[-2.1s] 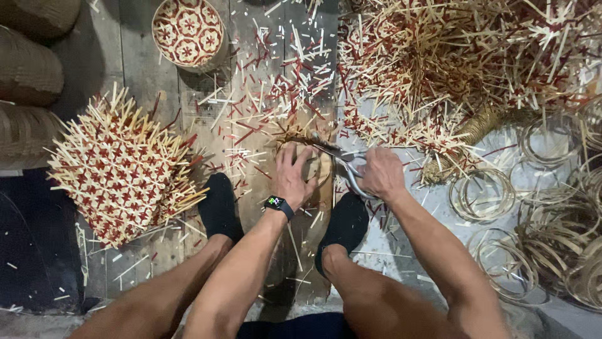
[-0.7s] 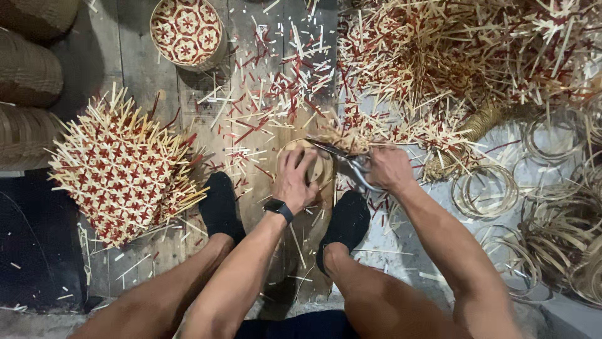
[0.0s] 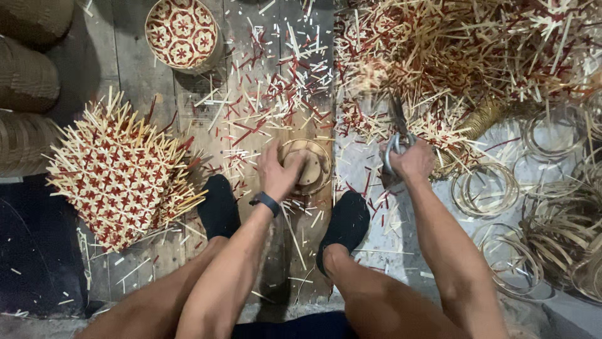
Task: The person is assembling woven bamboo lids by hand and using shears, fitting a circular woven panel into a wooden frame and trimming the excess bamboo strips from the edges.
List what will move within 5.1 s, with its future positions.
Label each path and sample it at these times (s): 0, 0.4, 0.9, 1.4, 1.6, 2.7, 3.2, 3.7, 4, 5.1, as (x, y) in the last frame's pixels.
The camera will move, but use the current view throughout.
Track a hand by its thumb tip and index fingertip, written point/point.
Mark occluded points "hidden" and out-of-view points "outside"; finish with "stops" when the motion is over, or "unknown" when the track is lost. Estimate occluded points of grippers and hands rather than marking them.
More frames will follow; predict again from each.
round woven bamboo lid: (307, 167) (317, 176) (322, 178) (319, 194) (314, 189) (312, 185) (311, 176) (311, 183) (311, 183) (312, 179)
round wooden block: (305, 168) (318, 186) (320, 192) hidden hidden hidden hidden hidden hidden hidden
left hand: (302, 158)/(282, 144) (309, 167)/(308, 158) (312, 178)/(315, 167) (309, 183)/(299, 172) (299, 159)/(302, 168) (298, 158)/(303, 170) (295, 144)/(299, 156) (303, 146)/(302, 157) (300, 148)/(301, 160) (311, 158)/(298, 153)
right hand: (384, 152)/(408, 146) (328, 172)/(328, 149) (329, 177)/(325, 165) (334, 172)/(332, 166) (329, 159)/(324, 159) (321, 152)/(325, 162) (317, 139)/(324, 148) (323, 147)/(323, 155) (323, 145)/(323, 158) (317, 175)/(327, 160)

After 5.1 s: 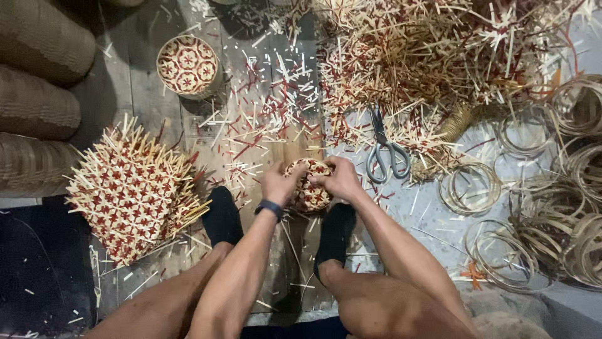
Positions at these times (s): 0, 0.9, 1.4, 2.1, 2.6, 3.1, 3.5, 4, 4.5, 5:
round woven bamboo lid: (308, 185) (296, 176) (271, 183) (264, 173) (288, 173) (291, 175) (295, 180) (292, 172) (185, 57) (172, 55)
round wooden block: hidden (298, 181) (311, 179) (308, 191) (292, 184) stops
left hand: (305, 165)/(294, 162) (277, 161)/(280, 179) (241, 166)/(249, 166) (225, 156)/(238, 153) (253, 169)/(258, 167) (263, 181)/(264, 182) (276, 197)/(265, 195) (252, 180)/(268, 174) (195, 101)/(202, 87) (187, 89)/(193, 85)
right hand: (311, 180)/(321, 166) (290, 190)/(309, 166) (323, 186)/(315, 168) (316, 199)/(315, 185) (306, 191)/(311, 190) (319, 184)/(321, 187) (360, 170)/(364, 165) (325, 198)/(329, 195) stops

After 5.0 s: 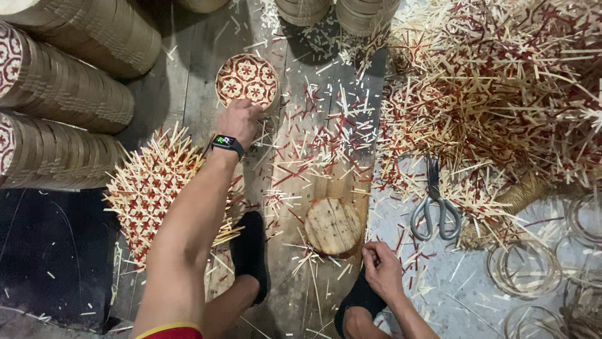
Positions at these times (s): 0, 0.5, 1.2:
untrimmed woven bamboo panel: (160, 198) (160, 198) (143, 176)
left hand: (254, 116)/(260, 113) (236, 156)/(209, 117) (133, 195)/(140, 194)

